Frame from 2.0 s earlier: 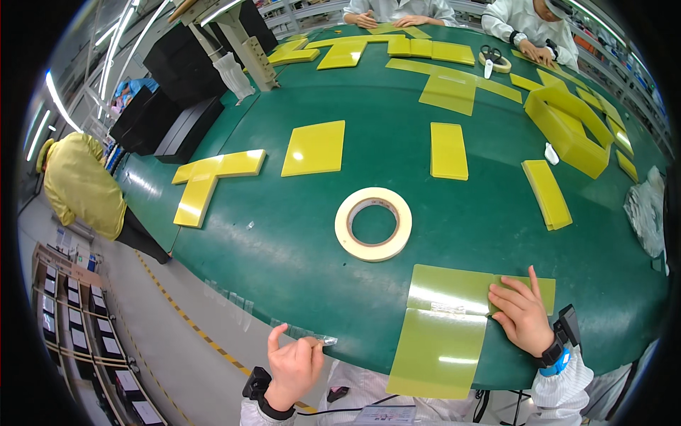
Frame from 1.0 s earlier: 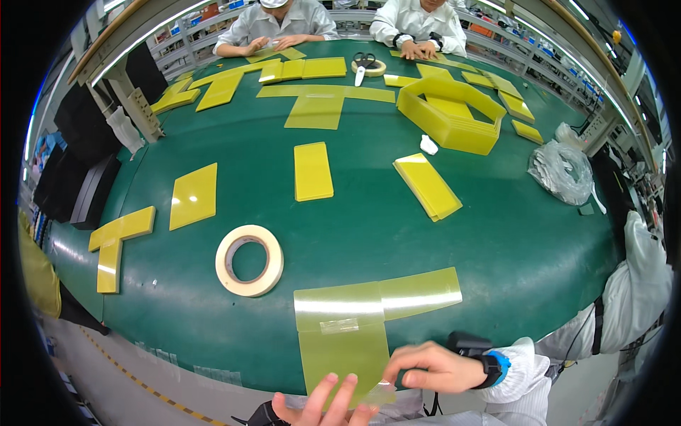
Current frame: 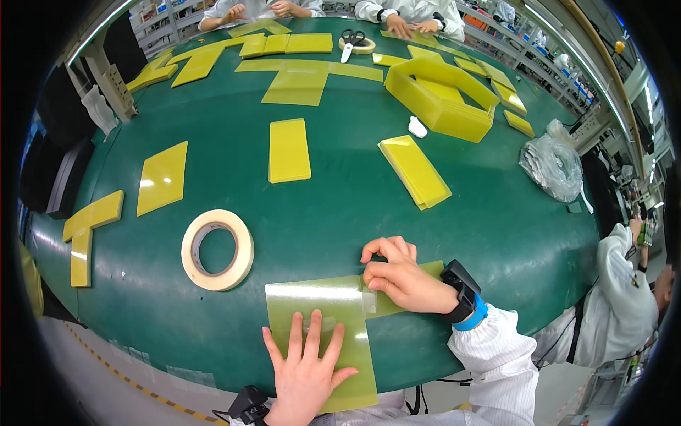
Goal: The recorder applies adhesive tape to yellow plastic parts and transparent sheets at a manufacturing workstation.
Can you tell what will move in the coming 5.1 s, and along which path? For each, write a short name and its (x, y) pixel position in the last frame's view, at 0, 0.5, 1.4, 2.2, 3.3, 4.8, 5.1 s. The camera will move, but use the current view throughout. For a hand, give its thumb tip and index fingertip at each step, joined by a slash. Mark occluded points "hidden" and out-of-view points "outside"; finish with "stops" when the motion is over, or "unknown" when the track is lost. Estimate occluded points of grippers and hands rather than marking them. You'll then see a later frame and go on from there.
large translucent yellow plastic sheet assembly: (325, 330) (324, 331) hidden (325, 329) (387, 330) (400, 346) (399, 349)
small yellow rectangular plastic sheet: (415, 171) (415, 171) (415, 171) (415, 171) (407, 168) (299, 317) (299, 318)
clear adhesive tape strip: (369, 301) (366, 304) (365, 306) (365, 306) (435, 298) stops
right hand: (369, 284)/(374, 286) (363, 290)/(367, 288) (363, 294)/(366, 287) (358, 284)/(371, 262) (410, 209)/(439, 176) (382, 339)/(362, 302) (381, 339)/(362, 303)

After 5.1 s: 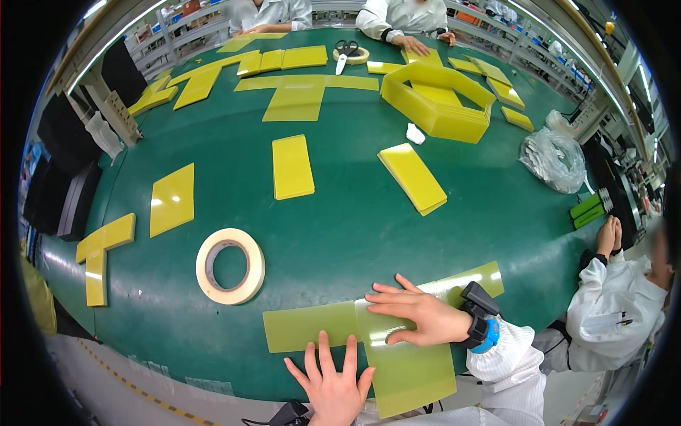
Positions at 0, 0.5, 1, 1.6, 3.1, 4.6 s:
small yellow rectangular plastic sheet: (311, 326) (312, 328) (312, 329) (312, 328) (327, 319) (327, 319)
left hand: (373, 369)/(350, 340) (371, 370)/(353, 340) (374, 371)/(354, 341) (375, 369)/(354, 341) (332, 415)/(315, 400) (199, 396)/(191, 383)

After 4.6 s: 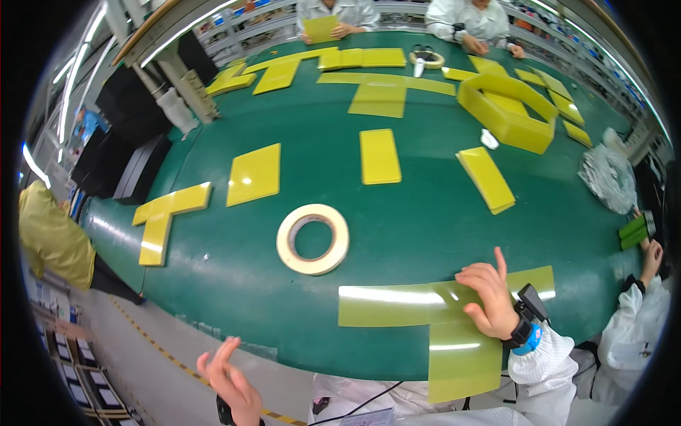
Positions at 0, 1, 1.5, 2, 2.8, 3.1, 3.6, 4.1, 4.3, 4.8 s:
small yellow rectangular plastic sheet: (384, 306) (369, 309) (367, 314) stops
clear adhesive tape strip: (252, 349) (470, 260) (432, 242) (427, 283) (418, 314) stops
left hand: (247, 365)/(240, 352) (437, 363)/(422, 326) (448, 361)/(428, 323) (448, 362)/(428, 324) unknown

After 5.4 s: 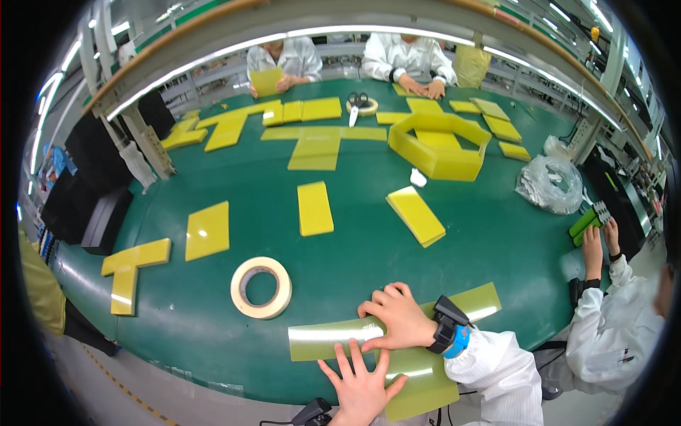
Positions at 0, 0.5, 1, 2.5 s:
large translucent yellow plastic sheet assembly: (415, 364) (395, 334) (391, 321) (430, 303)
small yellow rectangular plastic sheet: (328, 340) (326, 334) (322, 323) hidden
left hand: (401, 377)/(382, 346) (393, 364)/(374, 336) (383, 345)/(372, 323) (367, 370)/(369, 362)
right hand: (364, 343)/(367, 315) (358, 301)/(369, 297) (367, 286)/(374, 281) (484, 324)/(489, 311)

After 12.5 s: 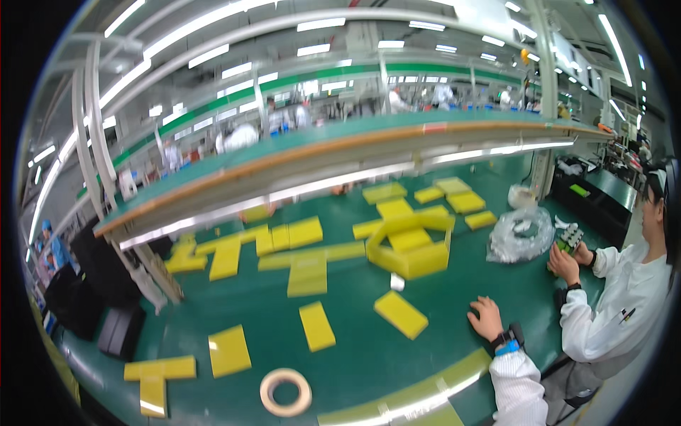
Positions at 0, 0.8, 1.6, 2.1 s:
large translucent yellow plastic sheet assembly: (420, 407) (426, 421) (448, 390) (369, 359)
small yellow rectangular plastic sheet: (349, 420) (349, 420) (352, 407) (217, 321)
right hand: (468, 316)/(471, 305) outside/(429, 411) (483, 402)/(473, 395) (416, 365)/(387, 351)

